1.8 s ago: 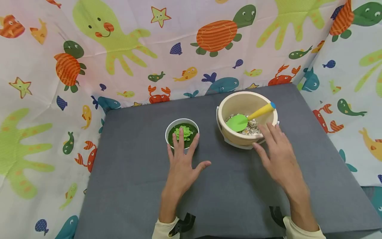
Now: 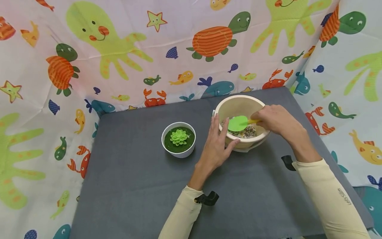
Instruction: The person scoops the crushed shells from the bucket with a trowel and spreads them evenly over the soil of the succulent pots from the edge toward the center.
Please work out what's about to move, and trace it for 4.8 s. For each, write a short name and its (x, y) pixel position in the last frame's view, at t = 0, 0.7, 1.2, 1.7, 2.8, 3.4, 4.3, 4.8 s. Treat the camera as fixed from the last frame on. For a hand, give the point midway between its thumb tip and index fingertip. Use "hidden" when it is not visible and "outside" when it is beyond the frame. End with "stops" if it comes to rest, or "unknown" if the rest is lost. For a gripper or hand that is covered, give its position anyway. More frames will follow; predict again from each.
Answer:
green toy trowel with yellow handle: (247, 122) (247, 120) (247, 122) (246, 122) (255, 116) (250, 116) (220, 123) (200, 128)
left hand: (234, 130) (234, 129) (233, 130) (234, 130) (229, 129) (214, 129) (177, 134) (174, 139)
right hand: (254, 124) (254, 121) (253, 122) (250, 124) (266, 119) (262, 119) (231, 124) (211, 128)

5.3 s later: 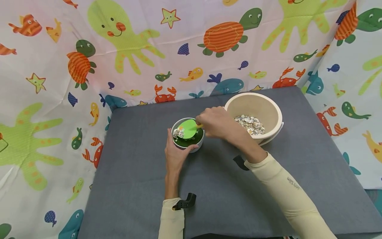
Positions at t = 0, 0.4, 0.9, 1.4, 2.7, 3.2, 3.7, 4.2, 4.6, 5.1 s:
green toy trowel with yellow handle: (196, 127) (190, 124) (202, 119) (254, 105) (261, 114) (254, 120) (256, 119) (259, 119) (264, 118) (265, 114)
left hand: (184, 136) (183, 137) (186, 141) (191, 146) (238, 125) (238, 125) (238, 125) (238, 125) (238, 126) (235, 125)
right hand: (204, 127) (201, 126) (213, 122) (262, 112) (268, 117) (261, 123) unknown

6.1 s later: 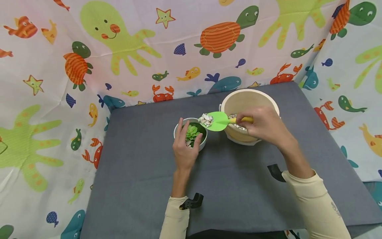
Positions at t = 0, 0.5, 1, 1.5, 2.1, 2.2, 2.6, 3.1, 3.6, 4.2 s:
green toy trowel with yellow handle: (227, 121) (209, 124) (197, 130) (187, 133) (201, 113) (207, 111) (241, 100) (264, 108) (253, 112) (250, 117)
left hand: (196, 128) (184, 132) (184, 135) (183, 137) (186, 141) (186, 142) (188, 141) (215, 139) (234, 124) unknown
right hand: (239, 124) (218, 125) (201, 129) (192, 130) (211, 118) (217, 116) (250, 104) (273, 112) (261, 115) (257, 119)

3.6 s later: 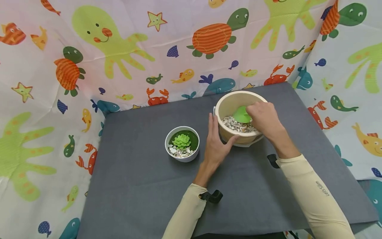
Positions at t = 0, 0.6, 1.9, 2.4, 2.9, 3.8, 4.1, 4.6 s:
green toy trowel with yellow handle: (247, 114) (244, 118) (254, 114) (258, 113) (256, 114) (229, 120) (221, 122) (204, 128)
right hand: (255, 116) (251, 120) (266, 117) (269, 115) (268, 116) (244, 123) (236, 124) (218, 128)

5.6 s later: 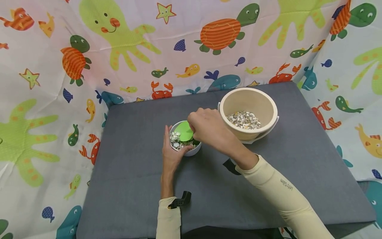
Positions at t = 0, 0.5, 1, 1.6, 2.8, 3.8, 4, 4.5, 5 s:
green toy trowel with yellow handle: (191, 129) (194, 123) (217, 112) (265, 108) (249, 117) (255, 114) (257, 113) (262, 113) (262, 113)
left hand: (181, 136) (181, 138) (183, 141) (190, 138) (236, 120) (236, 121) (236, 121) (236, 121) (233, 123)
right hand: (198, 130) (207, 127) (233, 115) (271, 112) (258, 117) (268, 115) (270, 115) (275, 114) (277, 115)

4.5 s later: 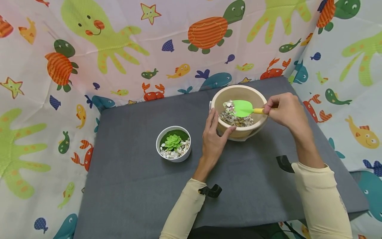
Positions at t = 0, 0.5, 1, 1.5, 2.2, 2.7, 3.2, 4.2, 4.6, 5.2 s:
green toy trowel with yellow handle: (252, 110) (251, 110) (245, 112) (237, 114) (222, 118) (210, 121) (192, 132) (167, 135) (183, 126) (224, 107)
left hand: (227, 119) (224, 122) (210, 126) (201, 130) (184, 135) (174, 139) (171, 144) (167, 146) (168, 150) (175, 151)
right hand: (265, 111) (266, 112) (262, 114) (253, 117) (239, 119) (227, 121) (206, 130) (176, 146) (196, 131) (240, 113)

